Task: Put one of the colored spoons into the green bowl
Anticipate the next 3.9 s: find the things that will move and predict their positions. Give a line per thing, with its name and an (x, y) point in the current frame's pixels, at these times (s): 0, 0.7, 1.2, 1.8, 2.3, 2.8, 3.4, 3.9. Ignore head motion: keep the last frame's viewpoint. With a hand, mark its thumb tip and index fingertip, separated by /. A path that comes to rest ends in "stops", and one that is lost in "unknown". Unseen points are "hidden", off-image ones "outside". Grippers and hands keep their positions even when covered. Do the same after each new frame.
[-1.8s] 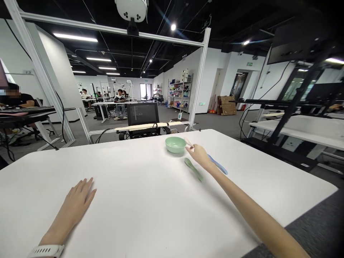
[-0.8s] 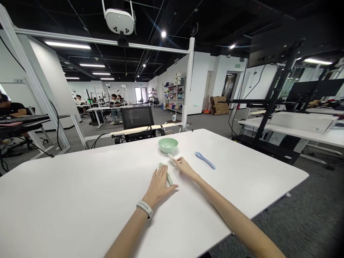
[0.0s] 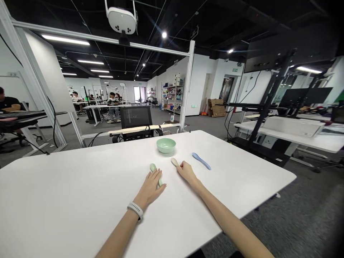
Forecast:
left hand: (166, 185)/(164, 172) (167, 187)/(165, 172) (169, 187)/(165, 172) (168, 186)/(164, 171) (143, 170)/(140, 159) (88, 189)/(85, 183) stops
right hand: (179, 167)/(180, 168) (179, 169)/(181, 169) (179, 167)/(182, 168) (177, 164)/(182, 168) (188, 156)/(186, 155) (182, 162)/(178, 160) (182, 162)/(178, 160) (171, 165)/(166, 163)

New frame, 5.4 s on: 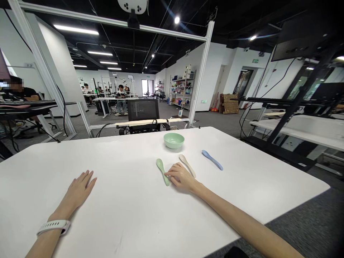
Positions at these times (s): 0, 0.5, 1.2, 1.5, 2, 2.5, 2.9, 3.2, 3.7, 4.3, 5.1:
beige spoon: (188, 166) (188, 166) (188, 166) (188, 166) (188, 166) (188, 166) (187, 162) (182, 141) (176, 141) stops
right hand: (170, 176)/(163, 177) (170, 177)/(163, 177) (170, 176)/(163, 177) (184, 159)/(178, 156) (191, 158)/(187, 155) (191, 157)/(188, 155) (188, 164)/(185, 160) (184, 142)/(182, 144) (176, 139)/(176, 143) (190, 157)/(187, 155) (175, 141)/(176, 142)

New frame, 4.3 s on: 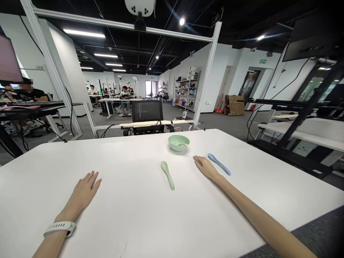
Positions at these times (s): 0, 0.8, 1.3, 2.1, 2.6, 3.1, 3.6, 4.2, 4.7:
beige spoon: (183, 145) (181, 144) (187, 141) (194, 168) stops
green spoon: (168, 174) (168, 174) (168, 174) (168, 174) (168, 174) (167, 171) (197, 156) (214, 162) (215, 161)
blue spoon: (220, 164) (220, 164) (220, 164) (220, 164) (199, 157) (159, 175) (166, 177) stops
left hand: (99, 181)/(97, 173) (99, 180)/(97, 174) (99, 180)/(97, 174) (100, 181)/(97, 174) (128, 173)/(132, 168) (160, 166)/(157, 180) (163, 170)/(164, 178) stops
right hand: (196, 160)/(192, 157) (180, 143)/(181, 144) (187, 142)/(188, 141) (200, 158)/(203, 156) (199, 161)/(198, 161) (166, 170)/(164, 172) (197, 160)/(195, 153) (216, 164)/(211, 161) (217, 164)/(212, 162)

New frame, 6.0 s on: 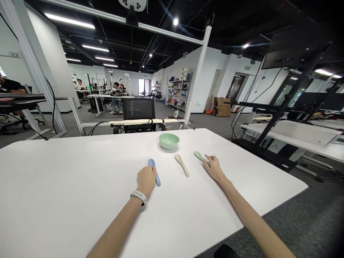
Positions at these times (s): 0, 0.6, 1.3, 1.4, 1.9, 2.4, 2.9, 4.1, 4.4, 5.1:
left hand: (152, 167)/(152, 174) (153, 166)/(152, 174) (153, 166)/(152, 174) (153, 166)/(152, 174) (153, 166)/(152, 174) (153, 166)/(152, 174) (153, 166)/(152, 173) (153, 166)/(152, 173) (153, 166)/(152, 174) (146, 160)/(147, 171)
right hand: (204, 160)/(202, 155) (188, 168)/(182, 167) (188, 168)/(182, 168) (188, 168)/(182, 168) (188, 168)/(182, 168) (194, 161)/(190, 161) (208, 160)/(206, 157) (207, 160)/(205, 158) (207, 161)/(204, 158) (206, 160)/(202, 157)

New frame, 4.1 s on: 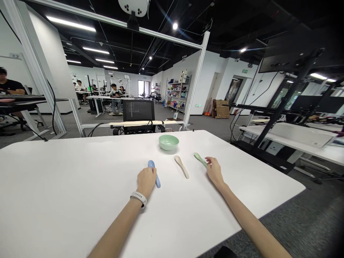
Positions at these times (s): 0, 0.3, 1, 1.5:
left hand: (153, 167)/(152, 175) (153, 167)/(152, 175) (146, 161)/(147, 172) (90, 177)/(89, 171)
right hand: (207, 162)/(204, 160) (207, 162)/(204, 160) (205, 162)/(201, 158) (185, 160)/(180, 156)

